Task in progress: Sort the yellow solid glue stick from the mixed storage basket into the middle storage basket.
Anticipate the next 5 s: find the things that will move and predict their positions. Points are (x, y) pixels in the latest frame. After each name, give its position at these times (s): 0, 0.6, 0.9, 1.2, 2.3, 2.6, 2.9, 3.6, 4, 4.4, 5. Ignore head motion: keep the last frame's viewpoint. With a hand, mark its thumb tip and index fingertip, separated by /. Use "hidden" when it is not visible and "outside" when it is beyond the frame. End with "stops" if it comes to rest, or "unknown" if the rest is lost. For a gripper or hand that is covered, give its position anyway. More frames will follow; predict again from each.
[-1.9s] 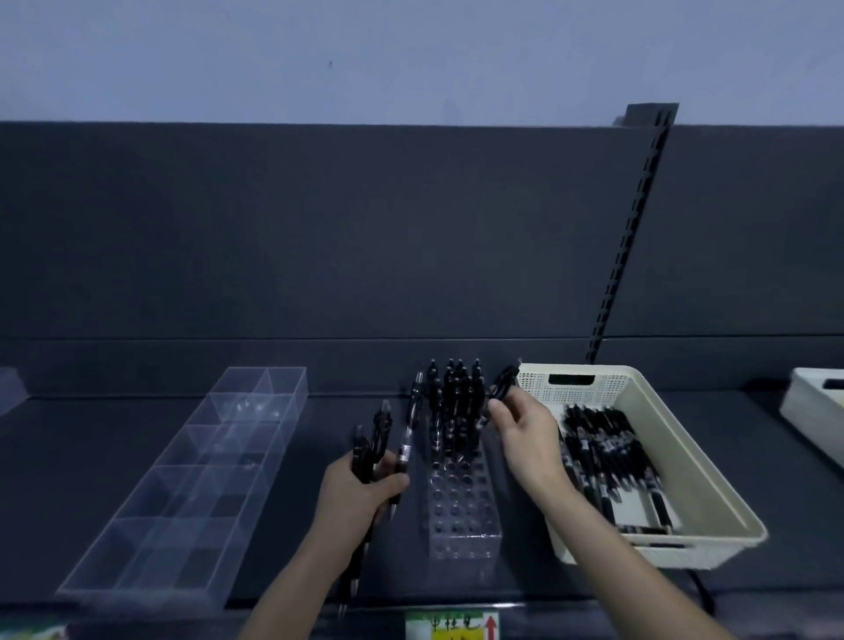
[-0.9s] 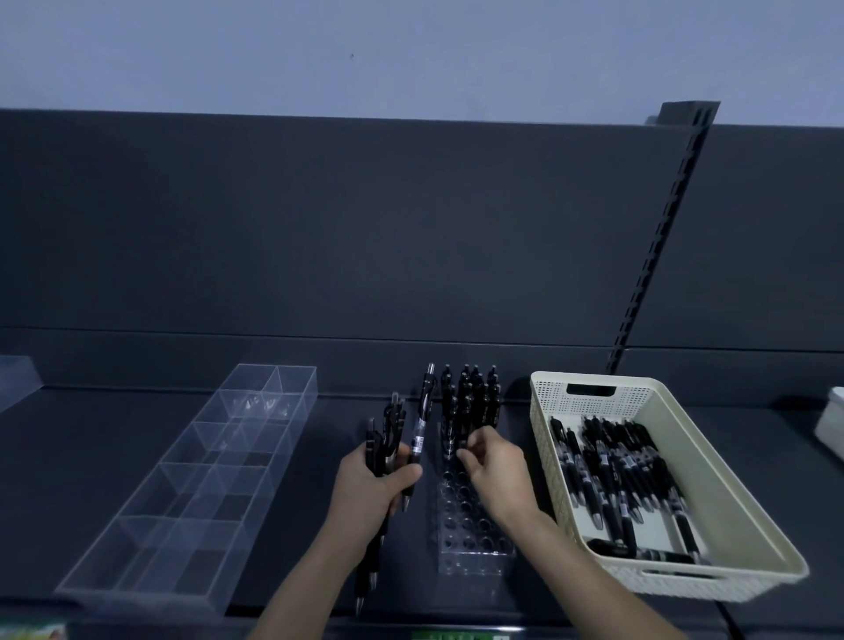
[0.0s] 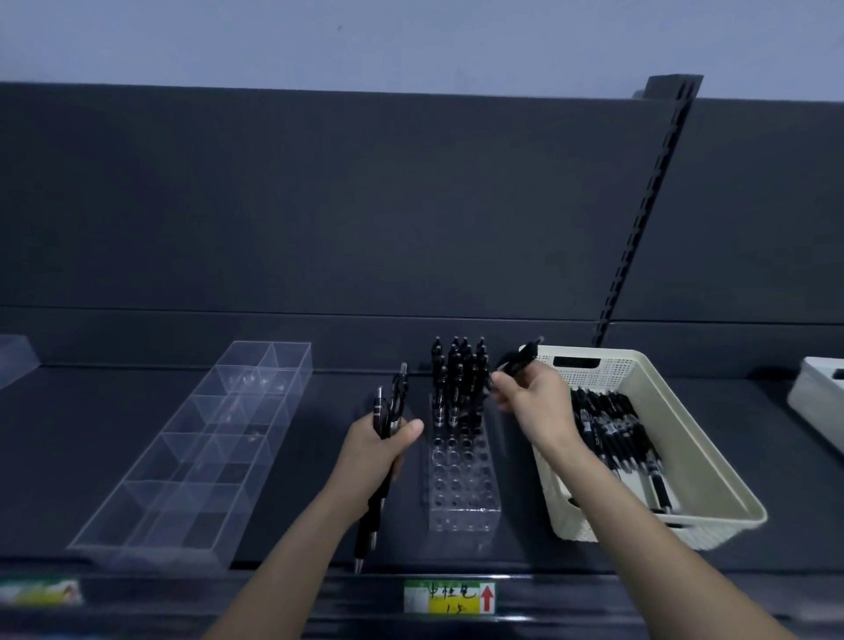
bunch of black pens: (384, 455) (382, 465) (392, 461) (423, 475) (393, 423) (385, 449) (397, 444) (354, 453) (358, 458) (361, 458) (408, 468)
black pen: (508, 369) (469, 405) (470, 405) hidden hidden hidden hidden hidden hidden hidden hidden
black pen: hidden hidden hidden (453, 411) (493, 386) (484, 404) hidden hidden hidden hidden hidden
black pen: hidden hidden hidden hidden hidden hidden hidden (467, 381) (447, 411) (444, 410) hidden
left hand: (418, 423)/(400, 441) (417, 435)/(397, 442) (428, 437)/(409, 440) (474, 447)/(459, 443) (411, 400)/(421, 396) (402, 431)/(406, 414) (422, 413)/(421, 409) (382, 410)/(377, 426) (371, 431)/(384, 416) (379, 443)/(384, 414) (439, 447)/(455, 452)
right hand: (492, 371)/(495, 380) (471, 415)/(474, 416) (472, 411)/(476, 411) (449, 399)/(459, 423) (487, 382)/(495, 391) (484, 411)/(491, 414) (446, 388)/(445, 398) (459, 382)/(459, 386) (442, 416)/(448, 426) (439, 423)/(448, 440) (458, 396)/(460, 418)

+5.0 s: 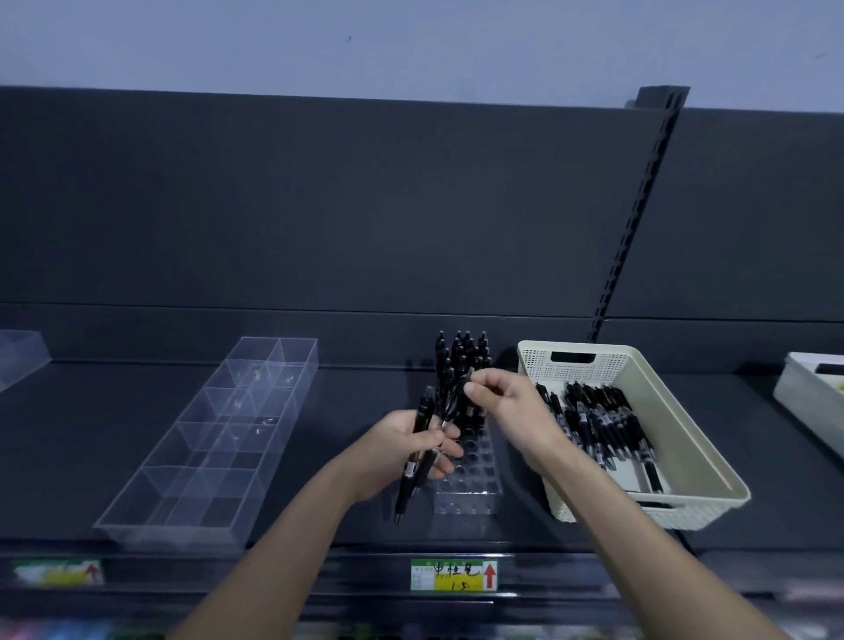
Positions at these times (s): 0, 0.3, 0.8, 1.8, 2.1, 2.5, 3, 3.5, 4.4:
bunch of black pens: (415, 451) (414, 443) (390, 436) (453, 424) (475, 426) (496, 383) (480, 400) hidden hidden
black pen: (448, 416) (462, 414) (468, 391) hidden hidden hidden hidden hidden hidden
left hand: (445, 432)/(460, 436) (444, 421)/(456, 427) (399, 436)/(404, 432) (460, 438)/(456, 437) (474, 435)/(471, 423) (457, 454)/(459, 440) (455, 456)/(460, 437) (510, 423)/(515, 415) (568, 424)/(570, 419)
right hand: (463, 384)/(465, 404) (464, 392)/(475, 411) (465, 392)/(474, 402) (459, 403)/(468, 418) (475, 406)/(489, 427) (495, 378)/(505, 392) (476, 399)/(484, 407) (616, 406)/(609, 392) (633, 444)/(630, 413)

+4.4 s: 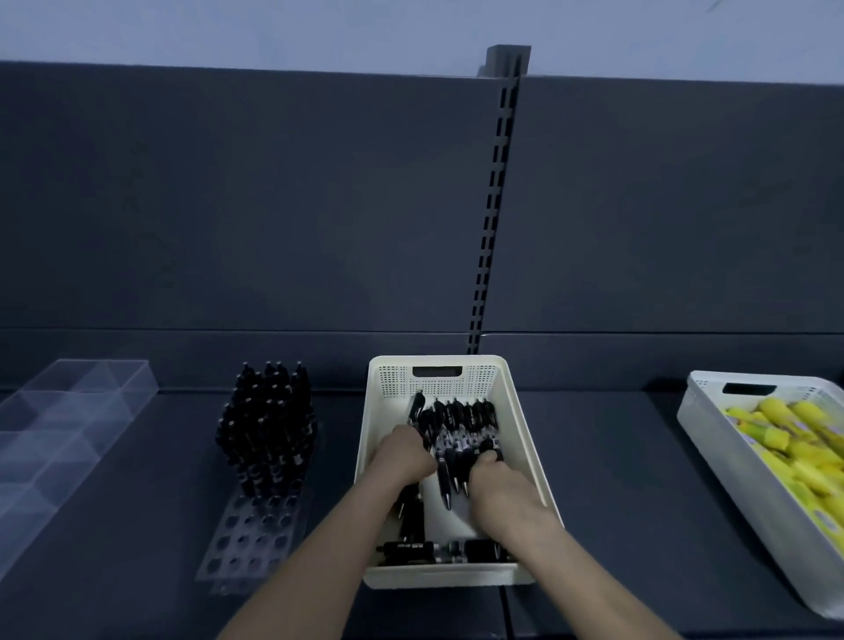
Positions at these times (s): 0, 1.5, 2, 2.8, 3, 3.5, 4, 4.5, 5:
bunch of black pens: (417, 462) (272, 482) (135, 497) (135, 511) (134, 513) (134, 521) (97, 542) (98, 533) (142, 547)
black pen: hidden (350, 423) (329, 425) (298, 456) (298, 457) hidden hidden hidden hidden
black pen: hidden hidden (187, 470) (184, 489) (182, 491) (183, 491) (228, 443) (232, 471) hidden
left hand: (422, 462)/(419, 458) (323, 484)/(301, 485) (178, 490)/(166, 489) (176, 508)/(164, 507) (175, 508)/(163, 507) (179, 518)/(170, 515) (129, 500)/(123, 521) (129, 505)/(137, 523) (183, 521)/(187, 533)
right hand: (486, 490)/(497, 447) (323, 434)/(330, 455) (313, 439)/(302, 443) (300, 472)/(306, 478) (293, 472)/(307, 476) (174, 480)/(183, 511) (217, 446)/(236, 454) (221, 473)/(244, 473) (184, 475)/(216, 511)

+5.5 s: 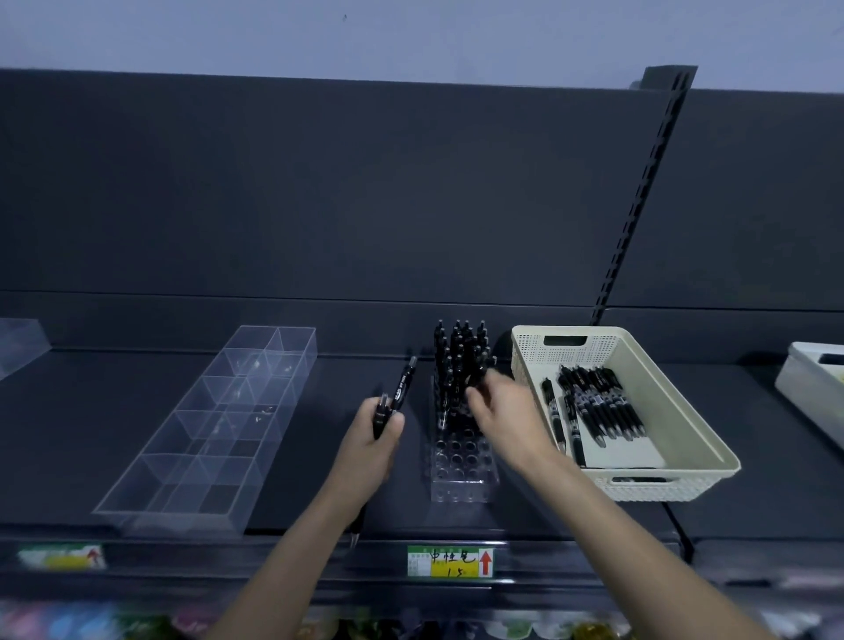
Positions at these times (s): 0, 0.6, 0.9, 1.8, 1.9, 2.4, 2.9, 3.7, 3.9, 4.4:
bunch of black pens: (382, 433) (389, 438) (408, 447) (386, 466) (392, 461) (413, 428) (487, 426) (489, 406) hidden hidden
black pen: (476, 385) (460, 406) hidden hidden hidden hidden hidden hidden hidden hidden
black pen: hidden hidden (435, 411) (488, 393) (479, 402) (472, 406) hidden hidden hidden hidden
left hand: (399, 412)/(402, 416) (405, 424)/(408, 431) (431, 428)/(429, 432) (409, 415)/(405, 434) (409, 418)/(409, 439) (423, 436)/(429, 428) (468, 442)/(471, 429) (465, 461)/(460, 444) (457, 462)/(446, 466) (584, 409)/(597, 422)
right hand: (469, 380)/(477, 393) (458, 404)/(463, 419) (454, 406)/(448, 407) (482, 388)/(491, 397) (475, 396)/(481, 403) (470, 405)/(479, 399) (487, 409)/(495, 429) (486, 396)/(494, 406) (503, 411)/(510, 393) (649, 446)/(639, 439)

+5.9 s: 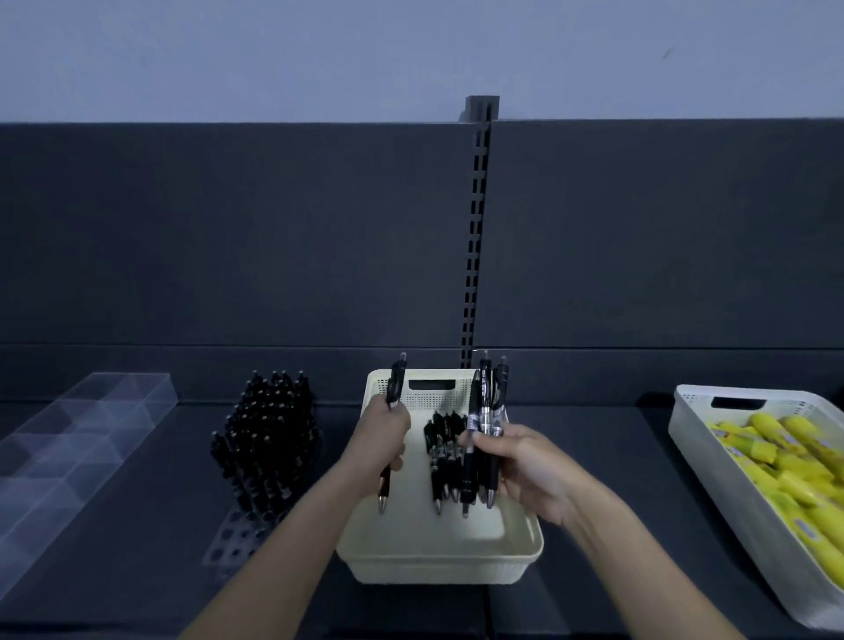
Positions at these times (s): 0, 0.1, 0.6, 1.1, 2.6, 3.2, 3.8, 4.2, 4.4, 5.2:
bunch of black pens: (484, 429) (468, 437) (290, 509) (97, 507) (98, 528) (116, 523) (118, 526) (104, 521) (110, 509) (111, 522)
black pen: (392, 429) (380, 444) (238, 485) hidden hidden hidden hidden hidden hidden hidden
black pen: hidden hidden hidden hidden (122, 528) (190, 508) (230, 482) (242, 485) hidden hidden
black pen: hidden hidden hidden hidden hidden (131, 543) (137, 542) (129, 547) (151, 528) (211, 519)
left hand: (402, 410)/(404, 414) (415, 422)/(402, 429) (303, 479)/(283, 488) (139, 497)/(99, 497) (142, 520)/(99, 523) (165, 510)/(132, 521) (143, 505)/(163, 496) (142, 516)/(140, 516) (151, 496)/(153, 490) (157, 529)/(150, 532)
right hand: (464, 440)/(456, 443) (450, 449)/(441, 453) (271, 518)/(241, 531) (206, 495)/(203, 516) (235, 501)/(252, 502) (201, 479)/(189, 509) (229, 469)/(231, 491) (236, 488)/(251, 493) (204, 502)/(210, 521) (223, 515)/(237, 503)

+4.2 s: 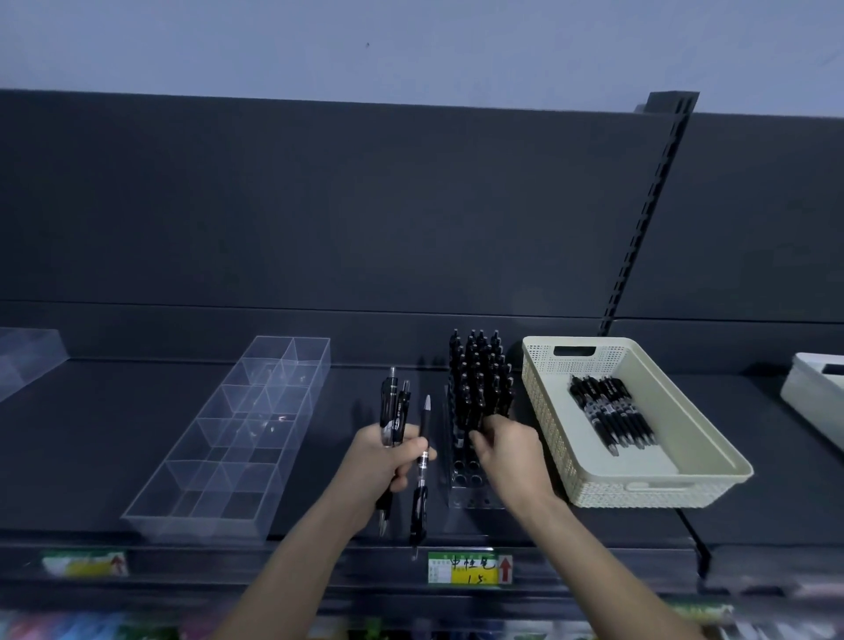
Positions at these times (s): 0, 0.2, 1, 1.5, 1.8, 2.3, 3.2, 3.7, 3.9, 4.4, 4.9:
bunch of black pens: (394, 446) (400, 436) (396, 448) (407, 466) (401, 463) (424, 461) (432, 451) (432, 453) (436, 453) (441, 457) (464, 465)
black pen: (422, 467) (439, 451) (497, 443) (522, 415) (492, 432) (490, 438) hidden hidden hidden hidden hidden
black pen: hidden hidden hidden hidden hidden hidden (520, 410) (509, 428) (509, 426) (508, 431) hidden
left hand: (423, 443)/(427, 442) (435, 425)/(431, 421) (433, 455)/(433, 456) (428, 452)/(441, 455) (423, 447)/(418, 453) (439, 456)/(455, 453) (433, 444)/(438, 458) (429, 454)/(440, 437) (433, 456)/(438, 435) (437, 461)/(438, 438) (454, 470)/(458, 449)
right hand: (475, 426)/(480, 432) (474, 432)/(475, 449) (515, 437)/(514, 430) (511, 419)/(513, 420) (489, 427)/(496, 432) (487, 438)/(500, 443) (521, 396)/(533, 415) (507, 417)/(513, 431) (507, 417)/(513, 430) (507, 431)/(512, 442) (463, 443)/(479, 469)

